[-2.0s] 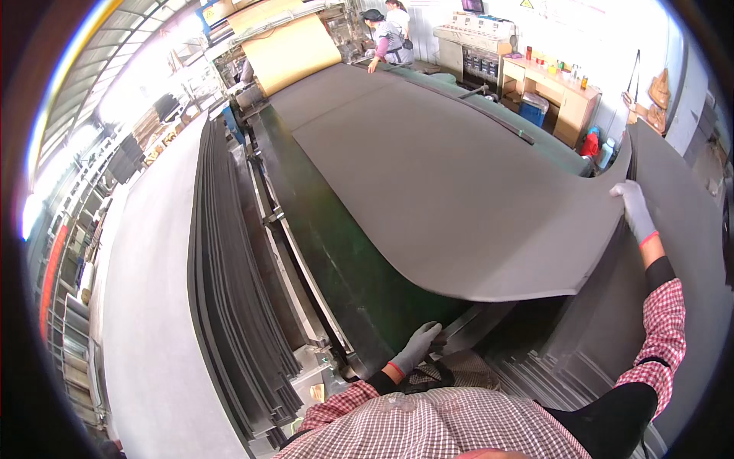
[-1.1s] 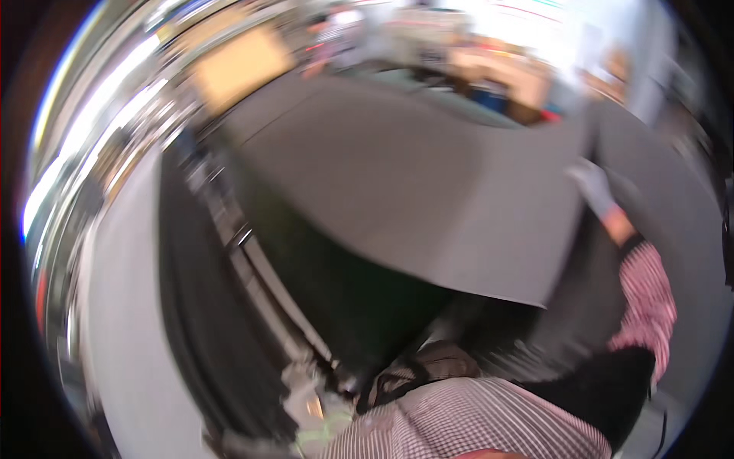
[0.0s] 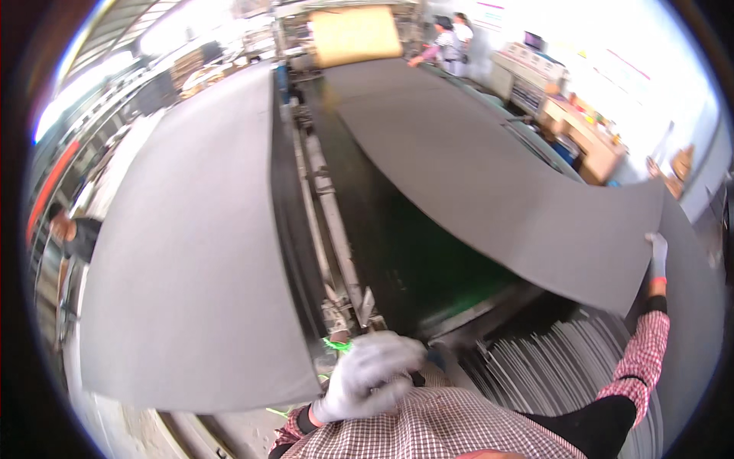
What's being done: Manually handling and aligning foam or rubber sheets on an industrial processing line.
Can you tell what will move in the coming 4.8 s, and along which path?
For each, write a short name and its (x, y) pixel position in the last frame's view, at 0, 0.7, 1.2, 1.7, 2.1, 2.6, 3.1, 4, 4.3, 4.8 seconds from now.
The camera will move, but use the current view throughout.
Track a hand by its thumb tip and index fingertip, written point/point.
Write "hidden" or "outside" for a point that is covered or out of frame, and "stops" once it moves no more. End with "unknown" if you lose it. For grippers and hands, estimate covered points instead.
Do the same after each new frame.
large gray foam sheet: (482, 178) (462, 185) (453, 161) (483, 187) (471, 189) (468, 180) (453, 163) (470, 191) (473, 192) (469, 180)
large gray foam sheet: (195, 224) (195, 224) (188, 227) (228, 191) (212, 216) (209, 205) (192, 207) (189, 210) (244, 164) (238, 148)
left hand: (408, 385)/(417, 359) (282, 401)/(249, 345) (285, 408)/(249, 354) (253, 399)/(235, 363) (245, 399)/(232, 368) (233, 397)/(218, 368) (223, 390)/(208, 369) (239, 398)/(218, 375) (235, 391)/(204, 372) (212, 398)/(182, 388)
right hand: (649, 236)/(647, 237) (633, 233)/(638, 218) (647, 223)/(646, 214) (646, 232)/(646, 227) (650, 232)/(648, 228) (652, 214)/(650, 209) (680, 215)/(679, 210) (444, 250)/(442, 239) (412, 270)/(415, 258) (430, 229)/(436, 219)

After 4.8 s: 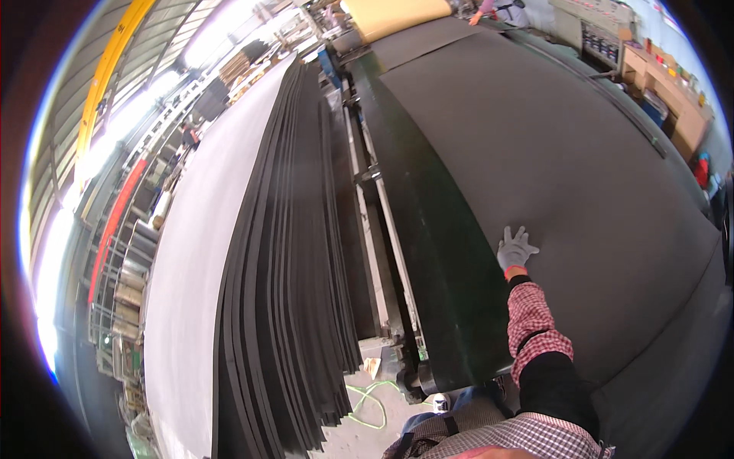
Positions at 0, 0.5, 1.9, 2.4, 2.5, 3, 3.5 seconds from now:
large gray foam sheet: (550, 172) (539, 161) (547, 132) stops
large gray foam sheet: (197, 235) (200, 230) (176, 298) (182, 348) (175, 336) (246, 283) (331, 315)
left hand: outside/(198, 458) outside (249, 448)/(226, 440) outside outside/(185, 458) (191, 422)/(178, 405) (228, 440)/(210, 418)
right hand: (503, 242)/(511, 227) (482, 258)/(480, 241) outside/(283, 395) (317, 410)/(316, 367) (396, 310)/(372, 214) (480, 201)/(476, 190) (655, 20)/(638, 1)

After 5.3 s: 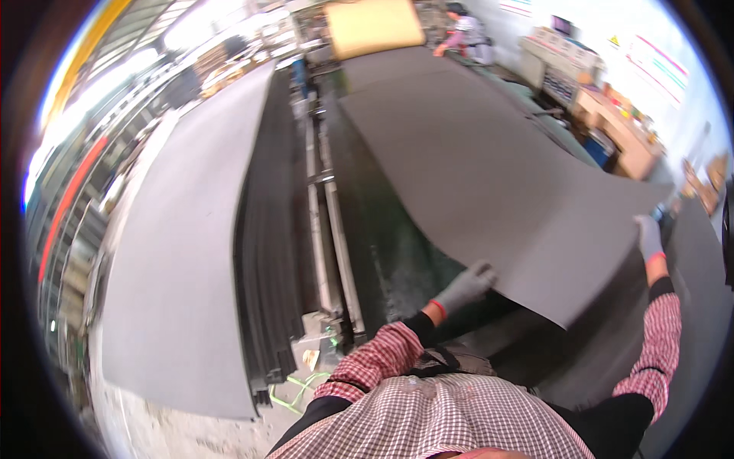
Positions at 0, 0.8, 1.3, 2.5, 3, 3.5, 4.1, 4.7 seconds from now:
large gray foam sheet: (493, 184) (496, 175) (503, 165) (484, 167) (487, 173) (494, 183) (492, 187) (498, 184)
large gray foam sheet: (183, 235) (183, 235) (183, 235) (192, 243) (194, 250) (196, 231) (196, 226) (249, 239)
left hand: (498, 276)/(497, 268) (266, 412)/(225, 365) (241, 384)/(215, 357) (223, 387)/(208, 375) (228, 391)/(213, 381) (226, 389)/(212, 380) (222, 390)/(209, 380) (240, 355)/(231, 346)
right hand: (646, 227)/(642, 228) (651, 211)/(651, 217) (638, 212)/(637, 214) (662, 223)/(662, 225) (647, 246)/(649, 249) (650, 246)/(650, 249) (649, 243)/(648, 248) (656, 236)/(654, 239)

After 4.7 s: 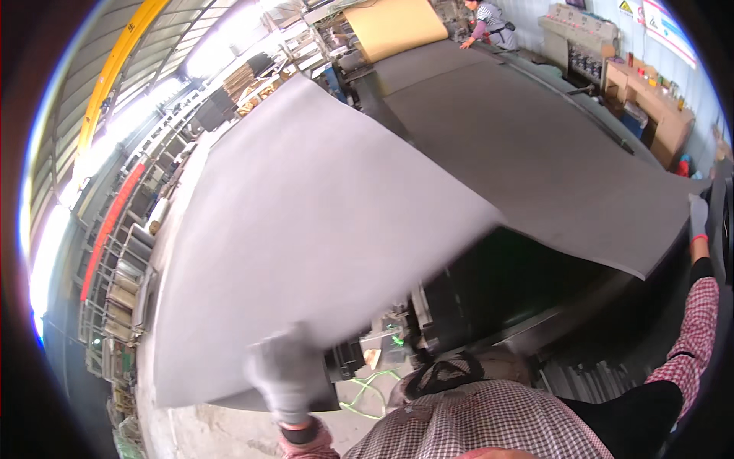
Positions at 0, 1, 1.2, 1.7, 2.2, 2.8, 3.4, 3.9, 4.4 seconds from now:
large gray foam sheet: (539, 161) (542, 154) (543, 151) (425, 67) stops
large gray foam sheet: (304, 229) (273, 245) (261, 229) (270, 245) (295, 218) (348, 193) (527, 167) (572, 173) (570, 185)
left hand: (302, 345)/(291, 335) (335, 412)/(297, 394) (287, 411)/(256, 392) (204, 379)/(192, 370) (206, 376)/(198, 377) (263, 347)/(247, 325) (415, 250)/(399, 221) (574, 261)/(562, 245) (577, 317)/(581, 308)
right hand: (693, 189)/(691, 193) (671, 213)/(668, 217) (642, 238)/(640, 244) (481, 311)/(464, 287) (552, 108)/(540, 106) (490, 111)/(493, 113) (676, 62)/(669, 59) (714, 208)/(711, 192) (708, 230)/(707, 223)

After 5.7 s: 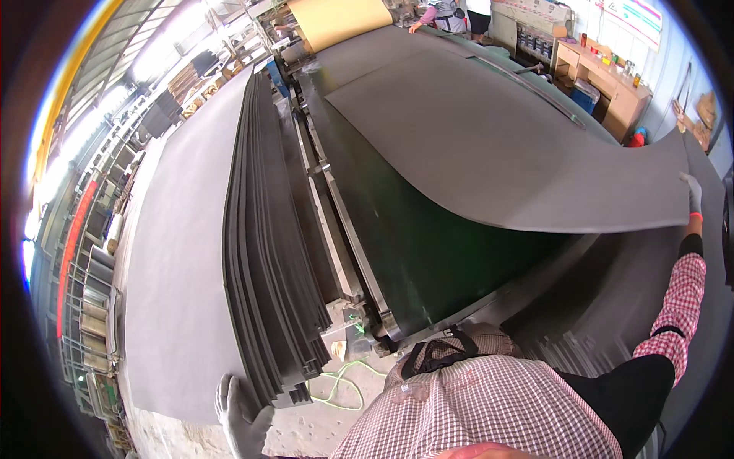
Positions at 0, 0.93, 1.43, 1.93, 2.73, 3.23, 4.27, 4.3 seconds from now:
large gray foam sheet: (487, 143) (469, 155) (486, 165) (459, 138) (366, 56) stops
large gray foam sheet: (183, 241) (181, 291) (190, 262) (190, 227) (187, 298) (224, 284) (425, 168) (438, 161)
left hand: (263, 414)/(236, 385) (234, 402)/(219, 390) (244, 408)/(211, 395) (244, 438)/(229, 435) (313, 398)/(278, 354) (209, 412)/(189, 409) (357, 352)/(308, 320) (368, 337)/(323, 307)
right hand: (680, 172)/(676, 174) (674, 206)/(673, 203) (444, 245)/(444, 230) (421, 201)/(423, 192) (292, 341)/(285, 319) (461, 169)/(453, 157) (650, 52)/(643, 49) (652, 54)/(646, 53)

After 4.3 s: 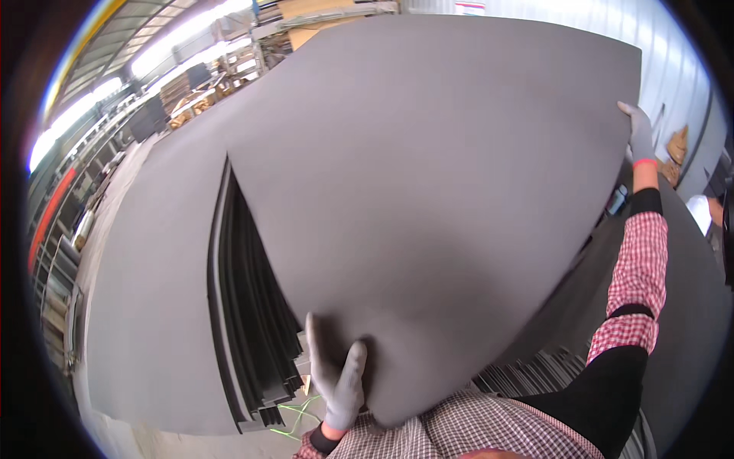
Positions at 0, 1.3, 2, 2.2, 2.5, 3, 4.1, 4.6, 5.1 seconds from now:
large gray foam sheet: (430, 189) (481, 204) (484, 190) (448, 183) (420, 173) (365, 153) (365, 153) hidden hidden
large gray foam sheet: (151, 275) (151, 275) (151, 275) (151, 275) (151, 275) (147, 277) (245, 214) (334, 164) (395, 169)
left hand: (360, 346)/(315, 315) (433, 297)/(435, 298) (449, 285)/(445, 283) (415, 273)/(408, 270) (414, 371)/(430, 333) (237, 429)/(207, 394) (177, 426)/(155, 423) (258, 422)/(213, 404) (387, 310)/(359, 296)
right hand: (621, 101)/(616, 100) (639, 201)/(636, 206) (631, 228)/(640, 227) (590, 203)/(589, 203) (532, 191)/(537, 180) (235, 358)/(203, 352) (415, 198)/(410, 194) (469, 121)/(469, 107) (513, 181)/(508, 178)

